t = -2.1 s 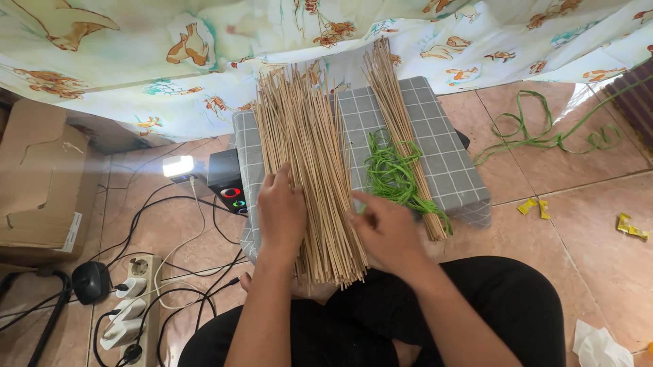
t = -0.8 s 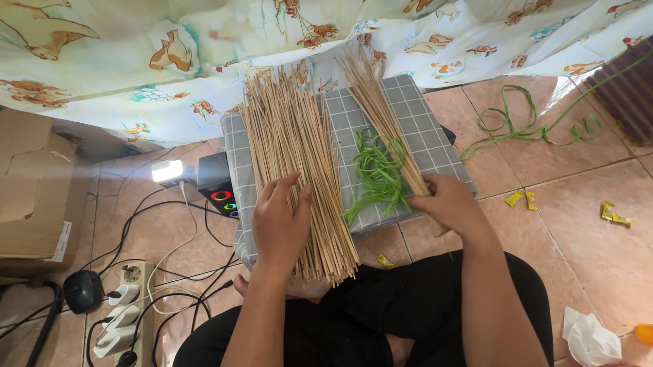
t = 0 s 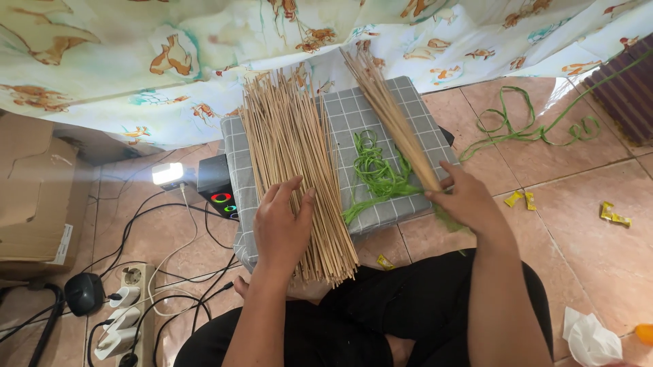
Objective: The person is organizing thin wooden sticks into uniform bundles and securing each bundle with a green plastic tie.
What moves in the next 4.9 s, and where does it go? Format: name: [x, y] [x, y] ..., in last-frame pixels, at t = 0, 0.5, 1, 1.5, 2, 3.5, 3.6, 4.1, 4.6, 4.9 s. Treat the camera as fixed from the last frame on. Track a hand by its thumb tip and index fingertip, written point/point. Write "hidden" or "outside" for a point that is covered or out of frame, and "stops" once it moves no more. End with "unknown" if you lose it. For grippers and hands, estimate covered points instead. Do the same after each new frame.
small bundle of thin wooden sticks: [401, 135] [415, 137] [419, 152] [274, 174] [204, 177] [186, 168] [200, 161] [183, 168] [187, 164] [222, 160]
green plastic tie: [445, 212] [448, 190] [466, 218] [351, 266] [339, 244] [327, 252] [328, 257] [322, 248] [320, 251] [326, 260]
left hand: [311, 189]/[301, 180] [311, 189]/[301, 180] [318, 191]/[308, 180] [317, 206]/[312, 185] [281, 192]/[291, 173] [263, 179]/[279, 181] [269, 177]/[290, 182] [255, 177]/[279, 182] [265, 180]/[279, 186] [284, 180]/[299, 184]
right hand: [429, 199]/[440, 167] [447, 170]/[440, 151] [456, 197]/[446, 166] [350, 280]/[357, 199] [344, 265]/[336, 228] [353, 257]/[348, 252] [350, 262]/[347, 256] [346, 256]/[336, 221] [329, 256]/[328, 244] [340, 252]/[338, 258]

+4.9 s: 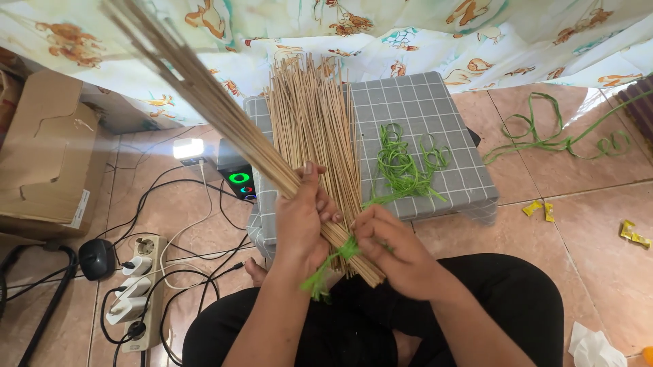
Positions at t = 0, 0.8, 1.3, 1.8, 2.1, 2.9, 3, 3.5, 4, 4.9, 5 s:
small bundle of thin wooden sticks: [248, 141] [204, 147] [196, 170] [189, 181] [179, 193] [166, 197] [166, 197] [149, 204] [159, 210] [234, 142] [263, 140]
green plastic tie: [345, 252] [348, 240] [359, 232] [353, 228] [342, 216] [386, 185] [393, 187] [409, 185] [374, 194] [406, 147] [406, 147]
left hand: [310, 166]/[324, 172] [277, 166]/[307, 167] [272, 173]/[305, 172] [245, 171]/[278, 171] [210, 175]/[240, 171] [191, 174]/[214, 171] [194, 172]/[220, 170] [160, 179]/[187, 175] [178, 177]/[206, 174] [308, 176]/[329, 193] [328, 177]/[341, 200]
right hand: [361, 245]/[358, 250] [402, 200]/[383, 179] [337, 261]/[356, 212] [346, 239]/[345, 213] [358, 230]/[364, 217] [480, 168]/[477, 175] [491, 164]/[483, 172] [569, 163]/[556, 163] [384, 168]/[403, 138] [428, 158]/[444, 146] [392, 205]/[399, 182]

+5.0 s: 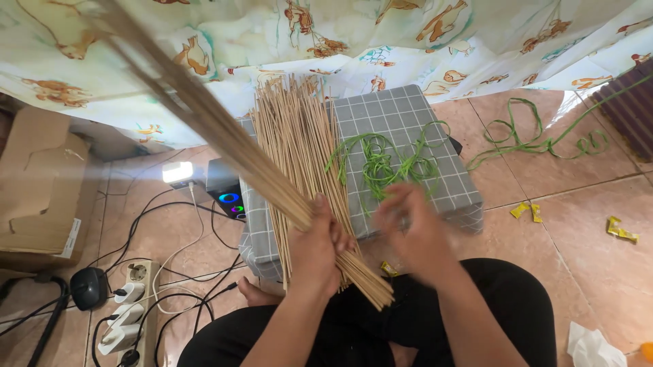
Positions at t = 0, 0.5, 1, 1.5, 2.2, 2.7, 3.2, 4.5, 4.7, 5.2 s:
small bundle of thin wooden sticks: [250, 163] [320, 199] [313, 186] [309, 181] hidden hidden hidden hidden hidden hidden
left hand: [315, 194]/[330, 215] [332, 210]/[334, 211] [326, 198]/[305, 184] [318, 201]/[303, 175] [303, 208]/[295, 172] [318, 188]/[295, 173] [283, 182]/[263, 173] [296, 192]/[280, 196] [297, 194]/[279, 195] [283, 192]/[269, 190]
right hand: [379, 217]/[385, 194] [339, 274]/[357, 223] [336, 255]/[335, 210] [340, 234]/[337, 209] [347, 230]/[343, 212] [333, 231]/[335, 200] [327, 236]/[334, 202] [324, 251]/[314, 215] [320, 253]/[312, 220] [318, 254]/[314, 220]

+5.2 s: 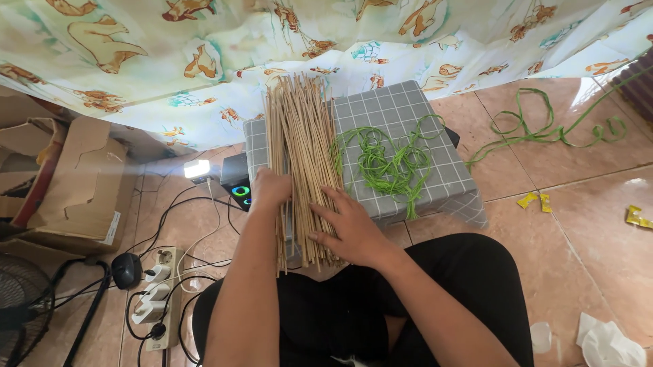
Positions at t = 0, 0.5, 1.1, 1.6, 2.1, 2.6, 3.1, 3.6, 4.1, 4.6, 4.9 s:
bunch of thin wooden sticks: [276, 173] [281, 180] [277, 177] [278, 177] [271, 160] [271, 155] [266, 147] [259, 140] [176, 125] [258, 127] [265, 116]
left hand: [286, 182]/[275, 181] [295, 182]/[278, 177] [295, 182]/[279, 176] [294, 182]/[281, 176] [285, 174]/[271, 163] [289, 176]/[275, 162] [286, 176]/[270, 161] [290, 176]/[285, 167] [252, 166]/[225, 157] [280, 155]/[267, 169] [288, 157]/[286, 165]
right hand: [309, 231]/[309, 203] [309, 235]/[309, 204] [302, 242]/[299, 209] [303, 237]/[302, 214] [315, 237]/[306, 216] [308, 232]/[312, 204] [318, 223]/[306, 215] [314, 228]/[304, 206] [385, 172]/[376, 173] [385, 163]/[389, 155] [371, 156]/[367, 156]

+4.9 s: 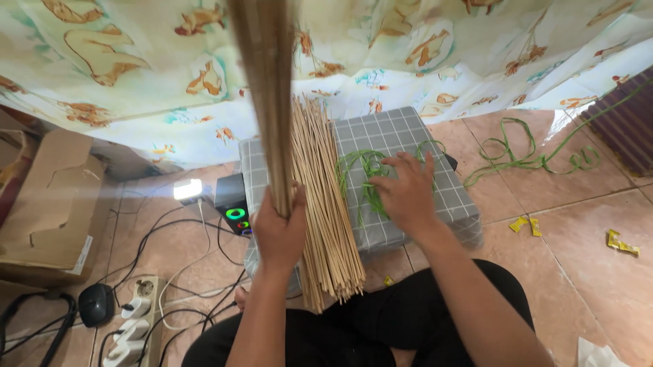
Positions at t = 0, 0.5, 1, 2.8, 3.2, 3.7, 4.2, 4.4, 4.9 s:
bunch of thin wooden sticks: [276, 143] [310, 144] [257, 144] [304, 151] [272, 157] [257, 152] [215, 157] [208, 165] [215, 161]
green plastic tie: [383, 183] [364, 172] [372, 176] [408, 281] [397, 268] [419, 307] [461, 314] [459, 314] [452, 316]
left hand: [300, 185]/[296, 194] [327, 183]/[330, 197] [286, 185]/[288, 184] [305, 204]/[310, 206] [306, 196]/[307, 187] [287, 191]/[284, 195] [297, 201]/[309, 212] [282, 199]/[304, 216] [303, 202]/[309, 212]
right hand: [375, 183]/[372, 183] [381, 163]/[377, 159] [462, 176]/[464, 160] [513, 303]/[520, 251] [368, 229]/[362, 191] [384, 221]/[374, 215] [327, 276]/[324, 255] [334, 257]/[326, 248] [344, 233]/[335, 209]

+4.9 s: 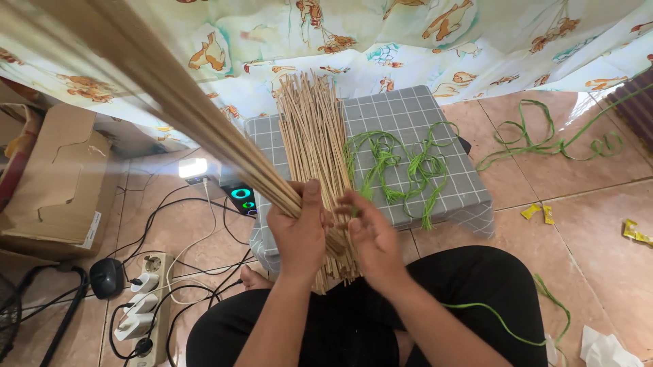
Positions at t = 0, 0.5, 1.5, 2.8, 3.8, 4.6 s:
bunch of thin wooden sticks: [219, 138] [456, 144] [263, 130] [243, 148] [237, 146] [281, 162]
green plastic tie: [459, 306] [484, 289] [448, 256] [439, 247] [469, 274] [469, 274]
left hand: [310, 183]/[316, 194] [371, 224]/[360, 203] [302, 178]/[302, 178] [311, 183]/[338, 189] [296, 187]/[314, 200] [327, 196]/[342, 200]
right hand: [352, 217]/[343, 192] [351, 187]/[346, 188] [463, 209]/[464, 185] [400, 219]/[389, 208] [376, 225]/[376, 213] [352, 232]/[356, 209]

